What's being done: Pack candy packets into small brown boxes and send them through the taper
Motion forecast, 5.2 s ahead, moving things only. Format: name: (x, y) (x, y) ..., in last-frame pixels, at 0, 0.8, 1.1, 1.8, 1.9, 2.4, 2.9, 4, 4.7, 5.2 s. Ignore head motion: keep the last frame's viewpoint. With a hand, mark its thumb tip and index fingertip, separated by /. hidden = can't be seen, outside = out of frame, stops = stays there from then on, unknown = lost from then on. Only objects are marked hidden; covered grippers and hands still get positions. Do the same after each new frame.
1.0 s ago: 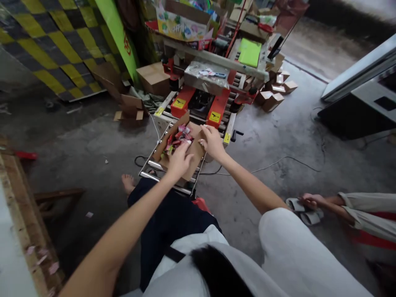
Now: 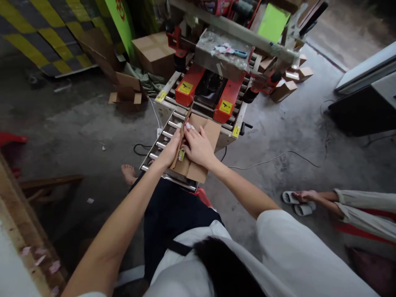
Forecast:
small brown box of candy packets: (195, 148) (199, 147) (195, 132) (203, 100) (203, 100) hidden hidden hidden hidden hidden
small brown box of candy packets: hidden hidden hidden hidden hidden hidden (170, 162) (184, 153) (184, 152) (183, 149)
left hand: (180, 132)/(186, 125) (190, 146)/(193, 135) (184, 141)/(185, 129) outside outside outside (209, 171)/(210, 172) (178, 168)/(177, 142) (174, 147)/(175, 138) (182, 151)/(186, 141)
right hand: (182, 144)/(181, 128) (181, 162)/(192, 138) (186, 162)/(182, 132) (177, 169)/(175, 159) (166, 178)/(162, 170) (80, 240)/(69, 264) (197, 147)/(199, 158) (208, 160)/(206, 151) (200, 151)/(199, 139) (183, 150)/(185, 147)

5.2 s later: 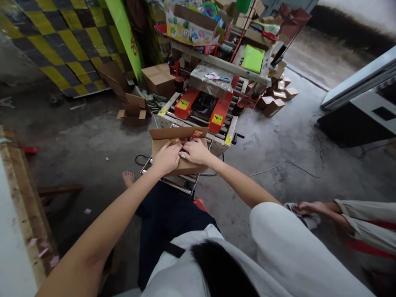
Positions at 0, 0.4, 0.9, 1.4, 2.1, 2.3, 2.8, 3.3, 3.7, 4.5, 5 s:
small brown box of candy packets: (179, 151) (180, 151) (180, 153) (186, 158) (189, 155) (189, 147) (186, 145) (181, 127) (188, 119) hidden hidden
small brown box of candy packets: hidden hidden hidden hidden hidden hidden hidden hidden hidden (172, 162) (191, 156)
left hand: (180, 155)/(184, 147) (180, 157)/(184, 151) (178, 155)/(168, 135) (179, 173)/(175, 142) (182, 170)/(177, 141) (188, 167)/(178, 143) (176, 154)/(182, 151) (52, 231)/(31, 225) unknown
right hand: (180, 155)/(183, 153) (184, 148)/(187, 145) (183, 143)/(191, 127) (193, 158)/(188, 148) (191, 158)/(189, 146) (193, 161)/(201, 144) (175, 177)/(179, 148) (181, 133)/(186, 111) (124, 221)/(123, 207) unknown

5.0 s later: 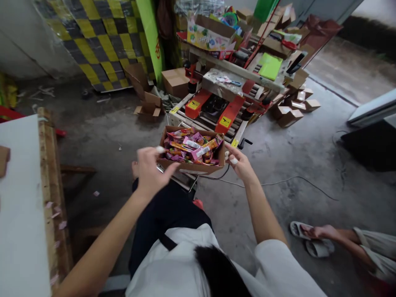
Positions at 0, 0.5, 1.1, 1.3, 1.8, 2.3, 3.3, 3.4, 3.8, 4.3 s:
small brown box of candy packets: (192, 150) (187, 149) (189, 148) (190, 148) (191, 150) (190, 149) (187, 152) (188, 154) (193, 152) (185, 137)
left hand: (180, 164)/(169, 151) (156, 152)/(156, 153) (178, 149)/(187, 136) (184, 154)/(196, 145) (189, 161)/(198, 158) unknown
right hand: (227, 154)/(222, 144) (223, 158)/(221, 145) (220, 160)/(218, 149) (217, 162)/(215, 151) (205, 173)/(203, 157) (206, 162)/(207, 152) (191, 148)/(188, 140) (192, 154)/(188, 147) (189, 155)/(187, 148) (200, 157)/(206, 147)

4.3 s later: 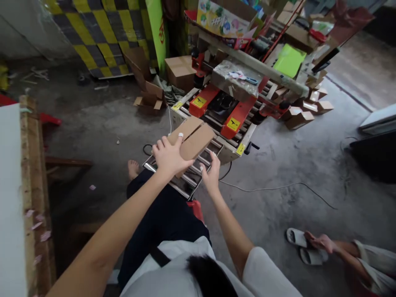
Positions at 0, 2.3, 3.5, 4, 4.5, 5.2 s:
right hand: (204, 164)/(211, 153) (85, 268)/(87, 255) (212, 158)/(212, 155) (214, 164)/(208, 150) (201, 177)/(193, 163) (192, 166)/(185, 153)

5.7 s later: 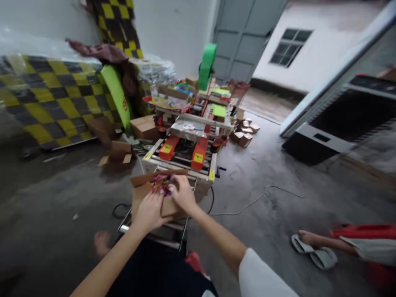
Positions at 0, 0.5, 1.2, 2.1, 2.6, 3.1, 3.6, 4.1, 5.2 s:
small brown box of candy packets: (161, 196) (163, 196) (165, 201) (177, 164) (181, 155) (181, 155) hidden hidden hidden
small brown box of candy packets: outside outside outside outside outside hidden outside (176, 196) (174, 191)
left hand: (171, 215)/(167, 191) (171, 211)/(164, 192) (166, 212)/(166, 198) (184, 176)/(168, 161) (166, 197)/(154, 183) unknown
right hand: (172, 185)/(171, 177) (159, 185)/(160, 188) (165, 205)/(163, 194) (197, 194)/(197, 186) (208, 218)/(209, 210) (162, 235)/(160, 226) (121, 255)/(100, 278) unknown

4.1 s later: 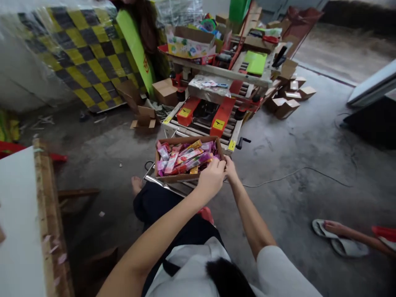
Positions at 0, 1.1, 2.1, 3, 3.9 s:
small brown box of candy packets: (187, 159) (186, 150) (188, 163) (193, 154) (193, 125)
left hand: (223, 172)/(221, 166) (179, 162)/(173, 149) (181, 163)/(177, 159) (180, 176)/(184, 144) (202, 140)/(188, 126)

